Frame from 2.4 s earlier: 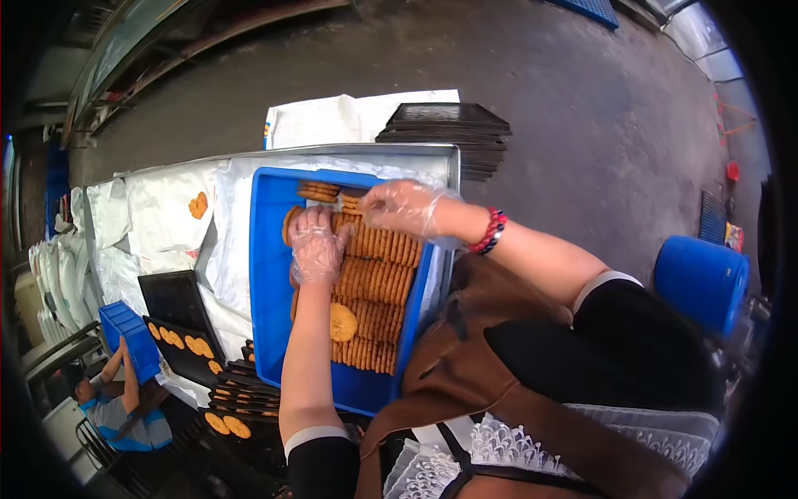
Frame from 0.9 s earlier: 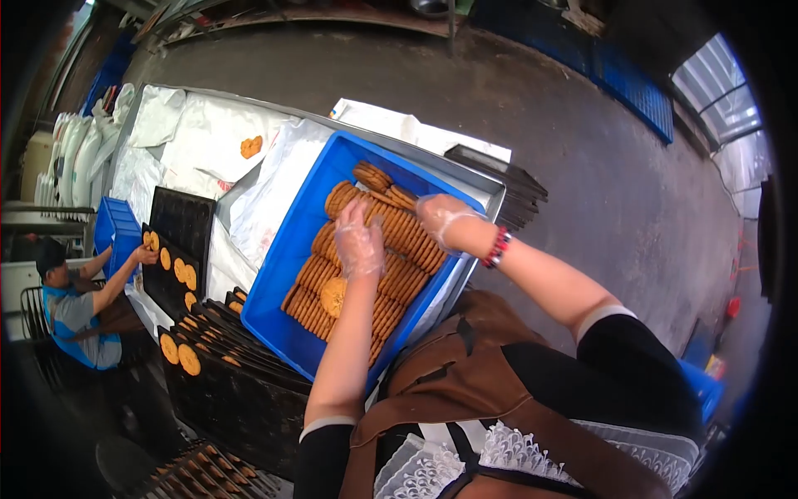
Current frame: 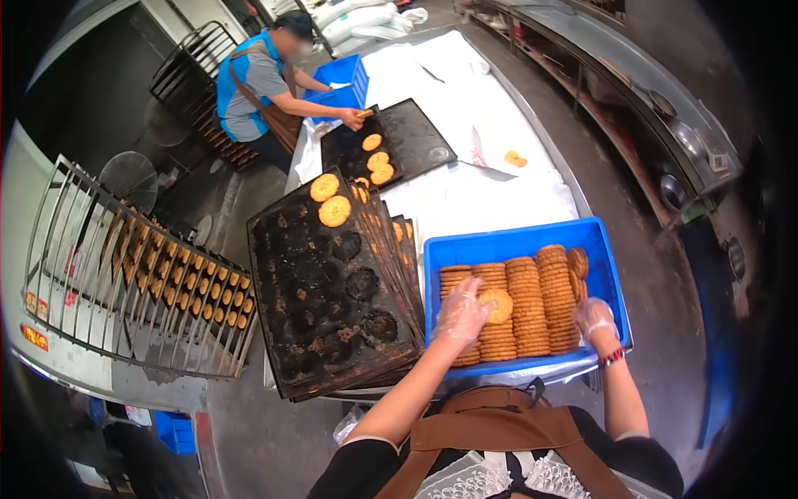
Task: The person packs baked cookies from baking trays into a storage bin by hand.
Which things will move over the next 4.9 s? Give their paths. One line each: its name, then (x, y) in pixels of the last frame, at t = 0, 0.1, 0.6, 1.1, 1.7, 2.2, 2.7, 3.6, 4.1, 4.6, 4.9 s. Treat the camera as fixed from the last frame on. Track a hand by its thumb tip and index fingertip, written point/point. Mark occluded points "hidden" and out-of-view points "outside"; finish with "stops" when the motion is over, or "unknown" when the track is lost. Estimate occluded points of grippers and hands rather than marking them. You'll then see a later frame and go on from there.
small stack of round golden cookies: (333, 210) (333, 210) (333, 210) (333, 210) (333, 210) (336, 208) (332, 203) (338, 209) (471, 315) (487, 314) (551, 314)
left hand: (494, 306)/(477, 282) (464, 295)/(450, 276) (366, 313)/(341, 293) (362, 321)/(340, 295) (322, 256)/(306, 245) (341, 215)/(313, 206) (335, 200)/(329, 199) (340, 204)/(338, 202) (467, 301)/(478, 296) (492, 293)/(492, 291) (528, 301)/(523, 294)
right hand: (577, 310)/(582, 316) (570, 321)/(575, 323) (566, 325)/(571, 328) (574, 319)/(578, 324) (572, 323)/(576, 328) (574, 321)/(577, 326) (576, 324)/(578, 328) (571, 324)/(577, 317) (492, 304)/(505, 293) (510, 291)/(503, 292) (549, 309)/(562, 290)

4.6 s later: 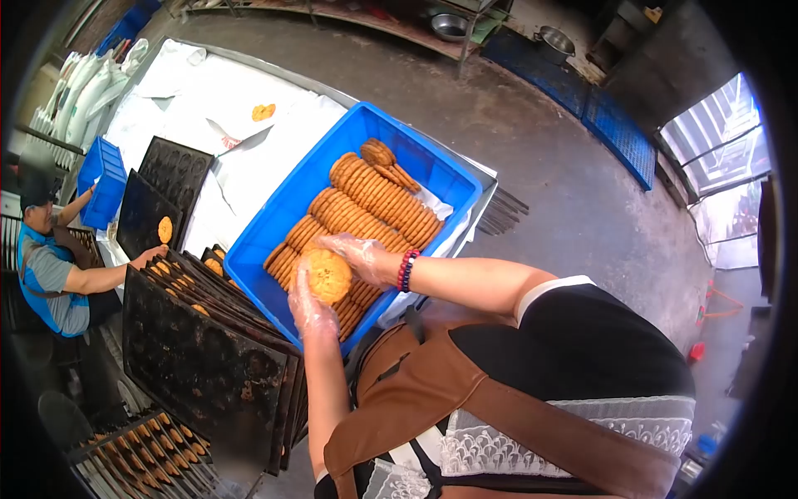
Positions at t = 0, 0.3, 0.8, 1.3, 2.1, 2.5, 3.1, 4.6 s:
small stack of round golden cookies: (323, 276) (378, 227) (426, 198) hidden hidden hidden hidden hidden
black baking tray: (206, 368) (206, 368) (206, 368) (206, 368) (200, 377) (202, 381) (196, 386) (542, 157)
left hand: (301, 263)/(305, 256) (339, 240)/(333, 234) (345, 277)/(341, 269) (324, 316)/(324, 301) (284, 450)/(284, 437) (287, 444)/(289, 427) (245, 445)/(239, 439) (381, 264)/(383, 268)
right hand: (316, 246)/(316, 248) (363, 231)/(366, 200) (431, 198)/(424, 181) (421, 197)/(418, 180) (282, 381)/(276, 378) (277, 385)/(271, 384) (272, 420)/(264, 411) (577, 170)/(576, 172)

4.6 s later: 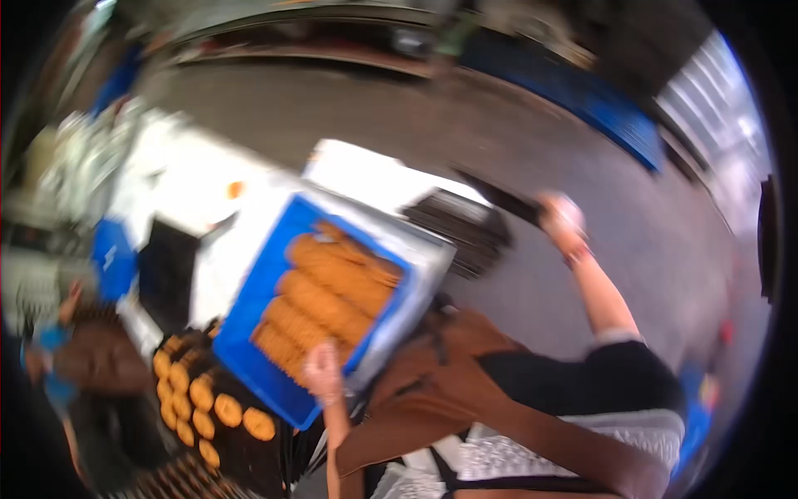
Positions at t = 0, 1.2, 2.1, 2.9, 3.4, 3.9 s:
black baking tray: (501, 200) (445, 213) (464, 213) (466, 220) (459, 217) hidden
right hand: (545, 207)/(544, 208) (478, 223)/(478, 220) (484, 238)/(493, 232) (486, 236)/(494, 223) (493, 240)/(495, 227) (482, 215)/(479, 205)

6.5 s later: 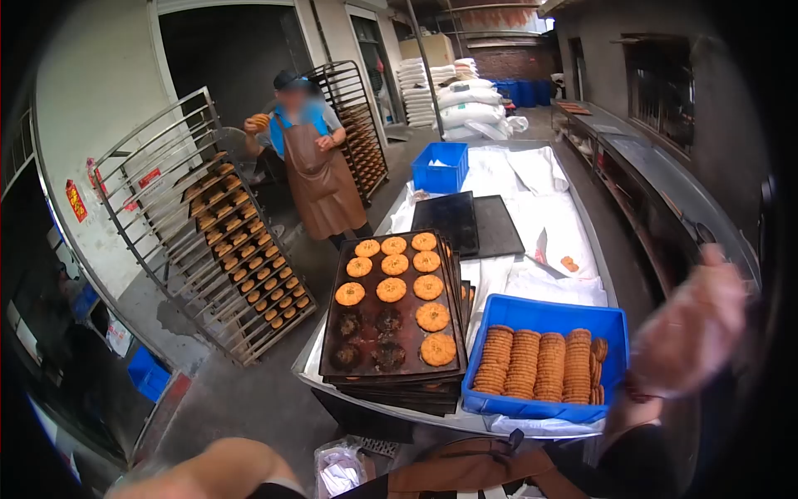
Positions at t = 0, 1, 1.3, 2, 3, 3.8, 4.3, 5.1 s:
stack of round golden cookies: (428, 287) (428, 287) (428, 287) (433, 325) (434, 305) (445, 351) (394, 295) (380, 314)

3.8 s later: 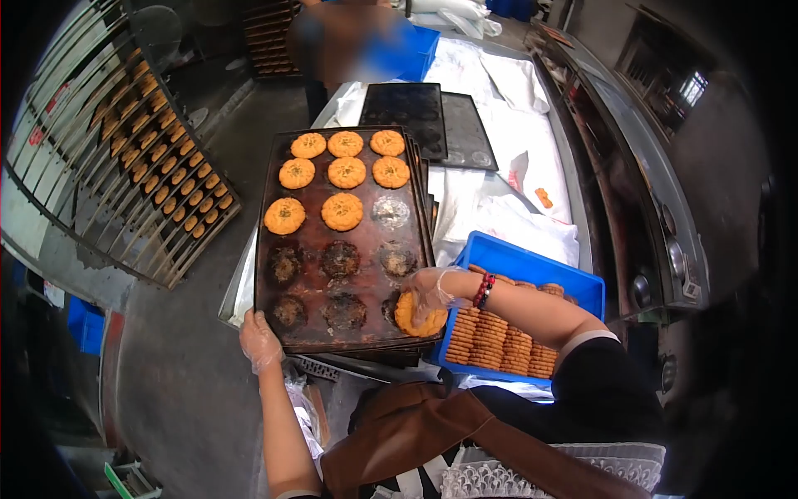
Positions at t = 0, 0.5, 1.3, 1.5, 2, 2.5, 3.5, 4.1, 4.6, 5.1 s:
stack of round golden cookies: (420, 312) (346, 218) (333, 259) (333, 239) (277, 236) (294, 254) (464, 337) (483, 351) (475, 349) (464, 350)
left hand: (259, 312)/(254, 309) (258, 313)/(253, 309) (258, 313)/(255, 309) (258, 312)/(256, 309) (259, 313)/(255, 310) (259, 313)/(257, 311) (287, 319)/(264, 300) (497, 350)/(488, 328) (487, 355)/(474, 343) (371, 202)/(360, 196)
right hand: (418, 324)/(408, 294) (342, 224)/(340, 195) (342, 267)/(325, 231) (324, 246)/(325, 219) (267, 242)/(273, 217) (290, 260)/(279, 227) (468, 353)/(472, 319) (483, 366)/(471, 343) (483, 338)/(473, 343) (473, 346)/(469, 347)

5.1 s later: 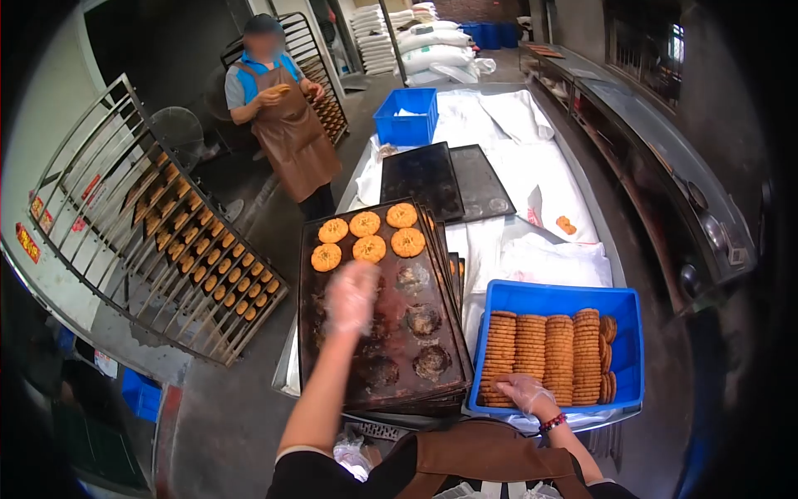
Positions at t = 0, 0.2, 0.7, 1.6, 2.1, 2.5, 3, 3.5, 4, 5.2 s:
stack of round golden cookies: (327, 257) (326, 255) (331, 253) (341, 225) (352, 234) (362, 241) (374, 251) (393, 261) (410, 241) (408, 259)
left hand: (379, 276)/(372, 272) (328, 253)/(308, 253) (335, 249)/(324, 244) (349, 219)/(343, 217) (420, 214)/(420, 211) unknown

